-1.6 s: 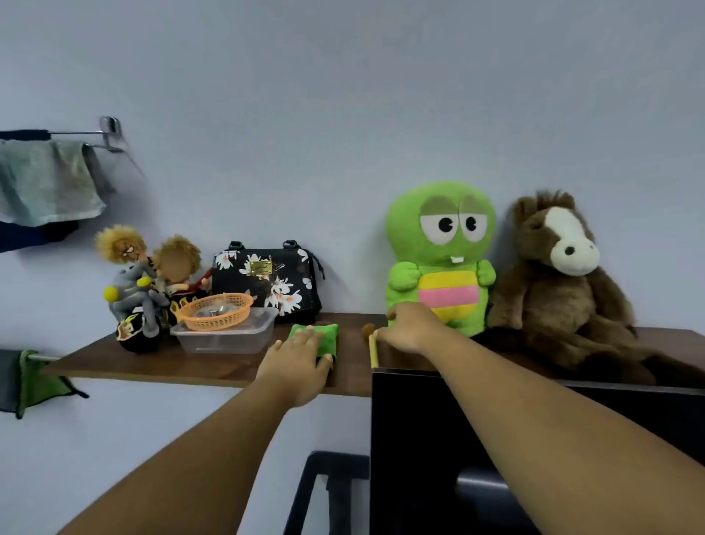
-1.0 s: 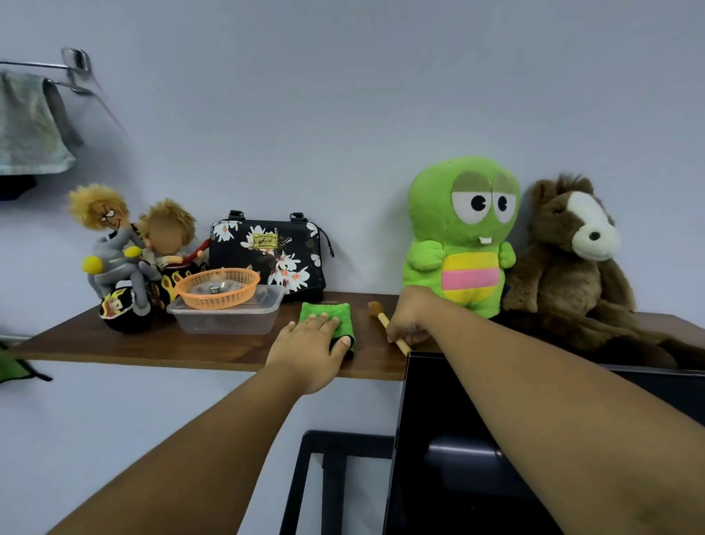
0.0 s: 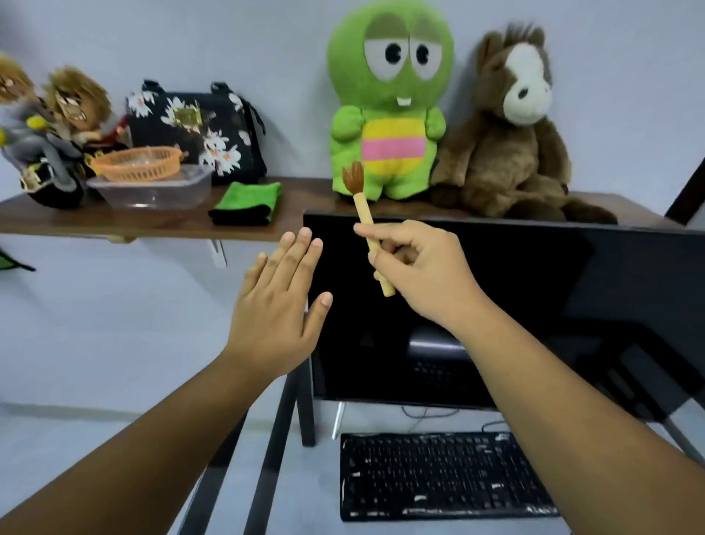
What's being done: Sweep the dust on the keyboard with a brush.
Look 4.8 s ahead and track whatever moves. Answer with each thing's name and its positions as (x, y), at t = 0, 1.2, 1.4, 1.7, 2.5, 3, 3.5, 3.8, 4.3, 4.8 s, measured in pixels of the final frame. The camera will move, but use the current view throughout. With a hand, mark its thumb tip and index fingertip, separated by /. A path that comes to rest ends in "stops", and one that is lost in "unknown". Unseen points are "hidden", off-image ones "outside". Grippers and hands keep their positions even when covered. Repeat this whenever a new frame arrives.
small wooden-handled brush: (369, 229) (379, 445) (375, 455) (374, 455) (417, 455) (432, 460) (450, 471) (473, 470) (500, 447) (528, 450)
left hand: (326, 290)/(316, 241) (327, 493)/(314, 455) (326, 498)/(315, 459) (325, 498)/(315, 460) (360, 480)/(352, 442) (372, 483)/(362, 447) (410, 481)/(399, 443) (426, 483)/(412, 448) (434, 481)/(417, 447) (456, 491)/(441, 451)
right hand: (375, 250)/(359, 225) (382, 444)/(383, 447) (380, 455)/(376, 455) (379, 456)/(375, 455) (418, 459)/(415, 454) (435, 465)/(431, 461) (455, 476)/(450, 472) (477, 473)/(474, 471) (500, 451)/(497, 446) (531, 455)/(527, 450)

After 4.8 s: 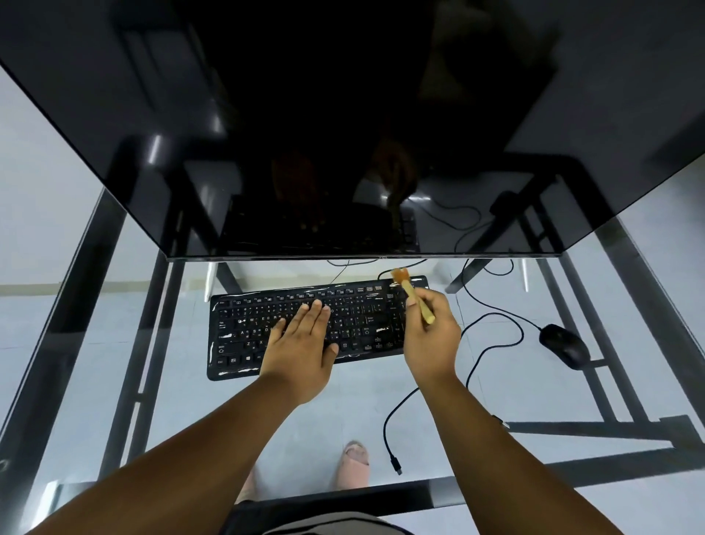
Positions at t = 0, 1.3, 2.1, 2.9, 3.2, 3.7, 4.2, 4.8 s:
small wooden-handled brush: (413, 296) (410, 327) (237, 324) (268, 343) (267, 353) (246, 365) (276, 357) (290, 330)
left hand: (333, 339)/(325, 302) (332, 343)/(313, 308) (231, 392)/(184, 333) (231, 401)/(191, 338) (228, 404)/(192, 340) (226, 405)/(192, 340) (223, 393)/(186, 333) (253, 391)/(243, 340)
right hand: (415, 300)/(412, 295) (416, 332)/(412, 327) (240, 321)/(241, 328) (276, 341)/(274, 344) (272, 354)/(272, 360) (255, 362)/(254, 365) (283, 355)/(283, 357) (293, 331)/(294, 333)

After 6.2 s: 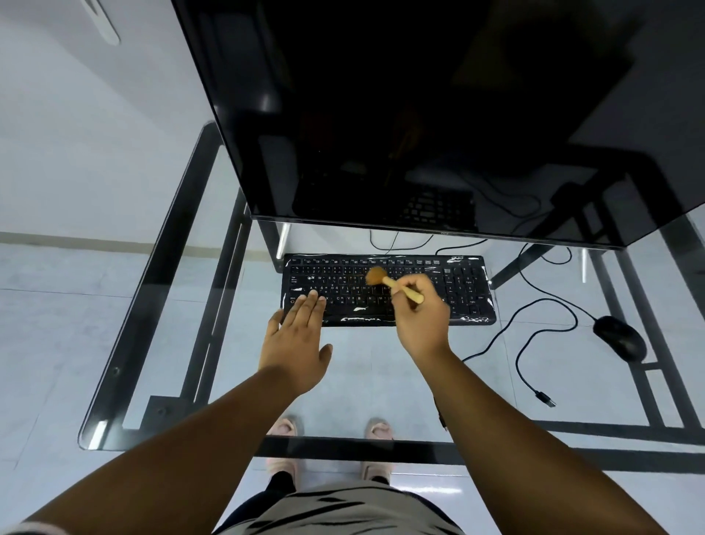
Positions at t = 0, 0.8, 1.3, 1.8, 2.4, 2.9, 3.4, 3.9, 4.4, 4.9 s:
small wooden-handled brush: (394, 286) (420, 300) (437, 312) (443, 287) (432, 286) (448, 294) (471, 293) (460, 301) (492, 316) (493, 319)
left hand: (331, 335)/(318, 290) (353, 335)/(339, 290) (362, 332)/(347, 288) (376, 330)/(361, 285) (370, 327)/(354, 283) (379, 326)/(364, 281) (383, 324)/(369, 280) (382, 324)/(368, 280) (399, 325)/(386, 281) (408, 329)/(397, 284)
right hand: (396, 293)/(395, 291) (418, 308)/(416, 302) (435, 318)/(431, 315) (440, 294)/(437, 289) (430, 289)/(427, 285) (449, 296)/(447, 293) (472, 297)/(472, 292) (458, 307)/(457, 301) (494, 323)/(490, 316) (490, 325)/(489, 318)

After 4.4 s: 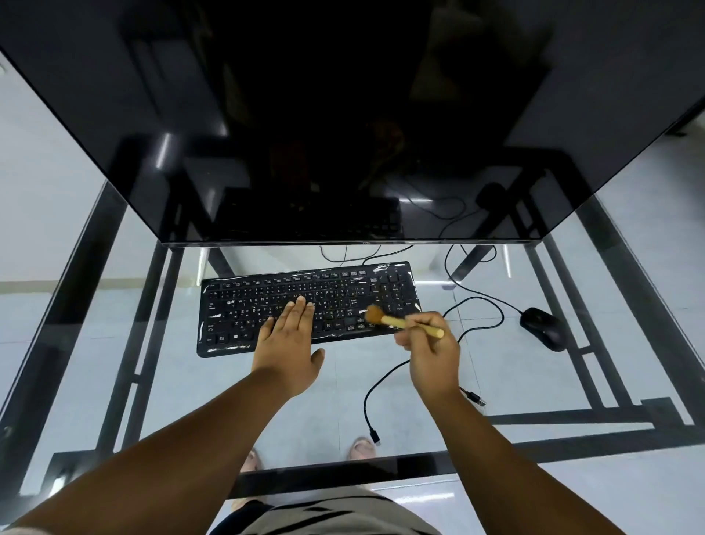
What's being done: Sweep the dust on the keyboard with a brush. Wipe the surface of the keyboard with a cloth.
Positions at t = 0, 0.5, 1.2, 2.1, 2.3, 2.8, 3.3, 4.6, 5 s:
small wooden-handled brush: (404, 323) (404, 325) (432, 310) (302, 356) (285, 374) (287, 382) stops
left hand: (323, 341)/(307, 297) (333, 344)/(319, 299) (335, 344)/(321, 299) (221, 333)/(210, 300) (215, 343)/(203, 310) (198, 318)/(188, 278) outside outside outside
right hand: (412, 328)/(406, 323) (409, 331)/(406, 325) (433, 317)/(432, 310) (322, 368)/(310, 352) (302, 375)/(288, 370) (278, 359)/(274, 336) (74, 148)/(79, 91) outside outside

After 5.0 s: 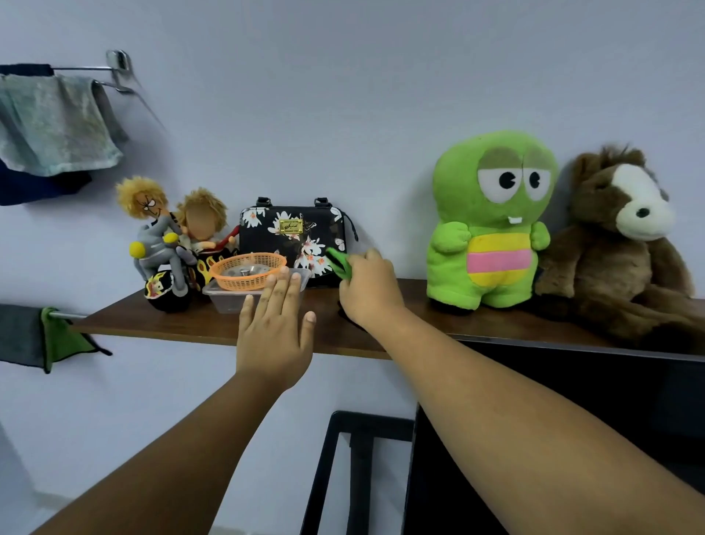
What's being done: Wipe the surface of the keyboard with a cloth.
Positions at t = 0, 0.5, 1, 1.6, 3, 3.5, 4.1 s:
green cleaning cloth: (343, 274) (473, 305) (571, 499) outside outside outside outside
left hand: (307, 311)/(294, 273) (415, 379)/(390, 327) (514, 533)/(477, 468) outside outside stops
right hand: (350, 278)/(347, 265) (490, 344)/(486, 295) outside/(596, 491) outside outside outside outside

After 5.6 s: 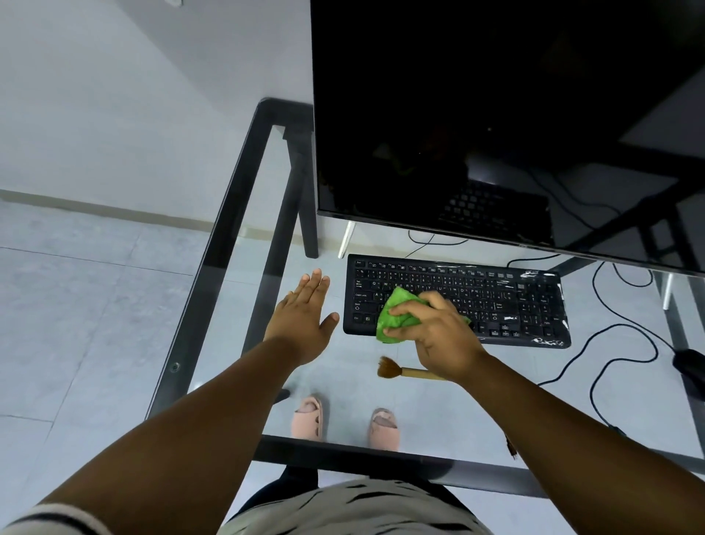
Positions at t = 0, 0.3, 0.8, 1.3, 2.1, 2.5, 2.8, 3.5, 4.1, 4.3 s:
green cleaning cloth: (400, 313) (368, 314) (375, 312) (414, 319) (471, 328) (451, 323) (475, 324) (416, 323) (468, 265) (454, 264)
left hand: (333, 309)/(324, 272) (326, 307)/(323, 275) (326, 312)/(322, 277) (358, 322)/(347, 280) (369, 326)/(357, 287) (396, 330)/(390, 286) (386, 331)/(383, 287) (372, 333)/(369, 285) (407, 334)/(387, 256) (404, 335)/(380, 256)
right hand: (425, 335)/(387, 331) (391, 338)/(356, 333) (393, 332)/(360, 330) (432, 340)/(402, 333) (487, 351)/(458, 345) (470, 347)/(441, 335) (492, 345)/(464, 337) (431, 347)/(403, 340) (480, 274)/(464, 256) (469, 279)/(447, 258)

